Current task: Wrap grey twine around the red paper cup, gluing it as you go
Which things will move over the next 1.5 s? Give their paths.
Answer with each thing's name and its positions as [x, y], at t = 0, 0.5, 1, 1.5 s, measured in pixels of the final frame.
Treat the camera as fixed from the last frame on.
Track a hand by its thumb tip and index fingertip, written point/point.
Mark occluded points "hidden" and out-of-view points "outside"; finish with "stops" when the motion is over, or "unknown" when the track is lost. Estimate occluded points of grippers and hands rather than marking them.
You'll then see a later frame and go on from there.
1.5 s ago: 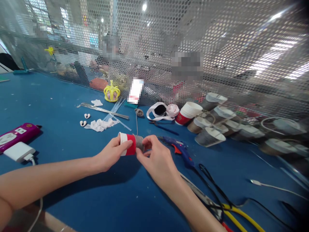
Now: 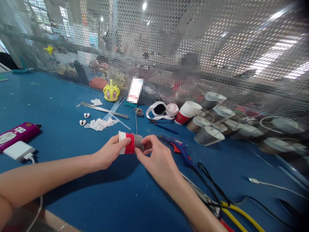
red paper cup wrapped with grey twine: [129, 143] [129, 143] [137, 148] [136, 161]
left hand: [132, 137]/[137, 138] [132, 139]/[137, 138] [138, 154]/[142, 154] [143, 157]/[139, 163]
right hand: [139, 148]/[142, 145] [139, 148]/[142, 147] [147, 149]/[144, 140] [145, 153]/[132, 145]

